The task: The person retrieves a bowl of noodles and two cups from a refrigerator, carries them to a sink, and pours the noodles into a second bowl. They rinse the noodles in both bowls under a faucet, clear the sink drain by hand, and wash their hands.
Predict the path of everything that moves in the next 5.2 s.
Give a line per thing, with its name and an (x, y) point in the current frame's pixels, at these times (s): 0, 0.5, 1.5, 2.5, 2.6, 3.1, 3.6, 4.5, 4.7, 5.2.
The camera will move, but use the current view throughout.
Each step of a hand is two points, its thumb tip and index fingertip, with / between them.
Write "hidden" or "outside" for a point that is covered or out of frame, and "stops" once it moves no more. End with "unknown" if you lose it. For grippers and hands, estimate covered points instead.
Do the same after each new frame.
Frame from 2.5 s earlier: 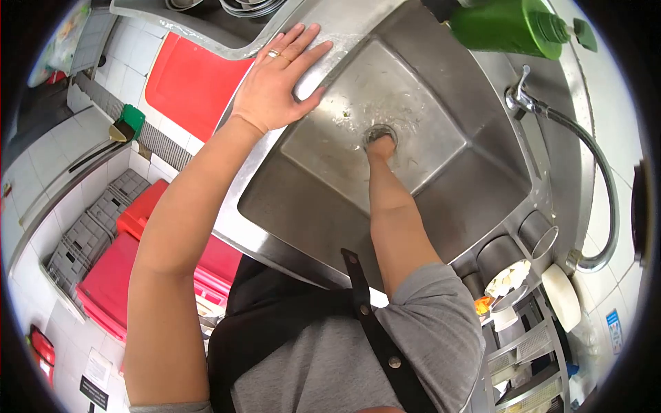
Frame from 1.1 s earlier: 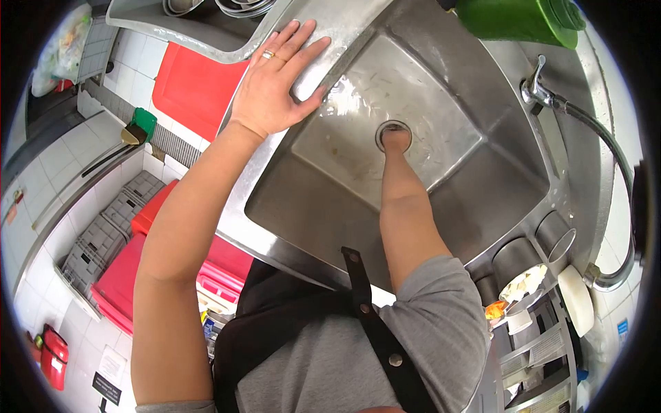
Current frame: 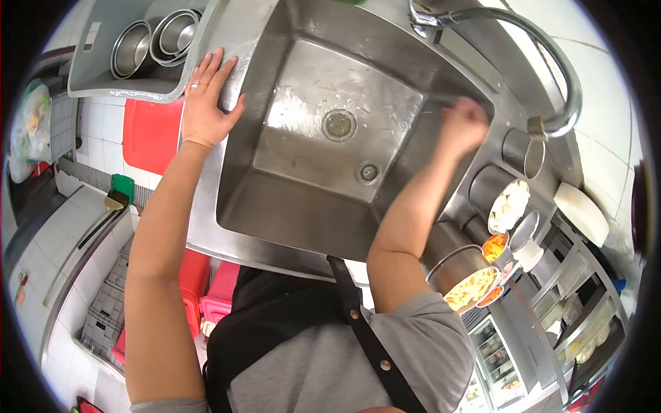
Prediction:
chrome faucet lever: (415, 10) (415, 10) (415, 10) (415, 10) (415, 10) (426, 22) stops
left hand: (242, 94)/(238, 57) (233, 96)/(227, 60) (236, 92)/(229, 58) (250, 97)/(243, 55) (253, 95)/(245, 53) (260, 105)/(246, 61) (446, 111)/(444, 110) (504, 90)/(505, 92) (509, 151)/(517, 113) (423, 127)/(440, 113)
right hand: (466, 102)/(459, 101) (328, 117)/(346, 118) (334, 125)/(336, 124) (519, 119)/(516, 121) (458, 81)/(465, 70) (398, 45)/(408, 30) (538, 119)/(539, 106) (507, 106)/(492, 87) (501, 101)/(483, 82) (402, 203)/(413, 181)

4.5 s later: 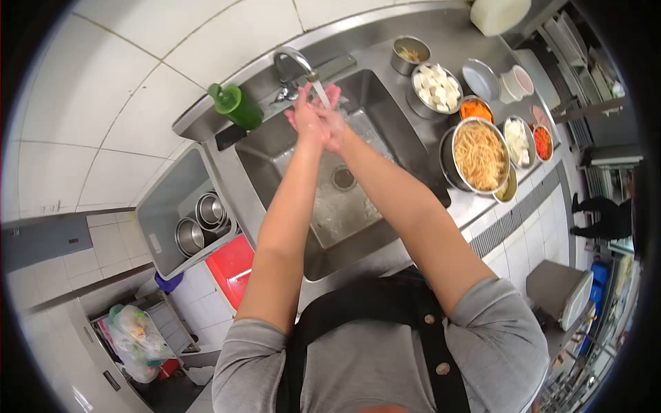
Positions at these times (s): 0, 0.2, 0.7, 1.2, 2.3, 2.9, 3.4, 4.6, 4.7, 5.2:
pink cloth: (540, 116) (540, 116) (540, 116) (540, 116) (540, 116) (539, 124) (529, 135) (403, 240) (378, 257) (285, 245)
left hand: (308, 90)/(317, 85) (340, 101)/(325, 85) (333, 139)/(334, 123) (275, 87)/(285, 86) (412, 279)/(406, 278) (565, 154)/(567, 148) (551, 163)/(554, 156) (406, 282)/(420, 271) (378, 299)/(389, 287) (290, 280)/(288, 266)
right hand: (313, 95)/(300, 101) (315, 94)/(300, 103) (362, 178)/(355, 163) (437, 260)/(437, 241) (475, 333)/(473, 332) (529, 297)/(527, 297) (514, 313)/(511, 313) (488, 286)/(486, 283) (485, 285)/(483, 282) (491, 272)/(488, 272)

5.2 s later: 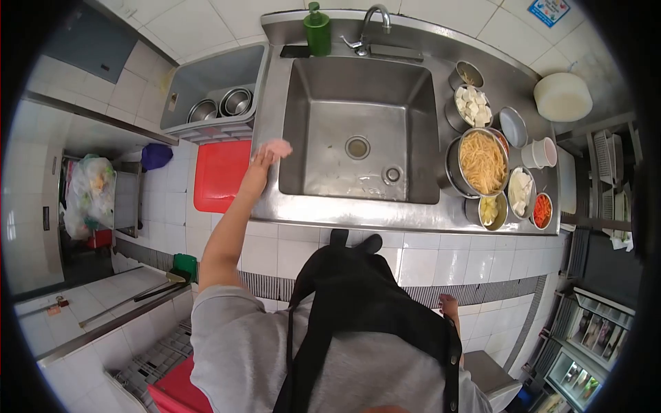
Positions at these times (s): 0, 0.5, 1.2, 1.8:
pink cloth: (277, 149) (326, 86) (397, 147) (384, 95)
left hand: (263, 166)/(271, 151) (329, 88)/(333, 79) (353, 64)/(351, 53) (390, 63)/(391, 65)
right hand: (440, 297)/(438, 296) (444, 306)/(443, 305) (398, 122)/(399, 114) (388, 62)/(386, 74)

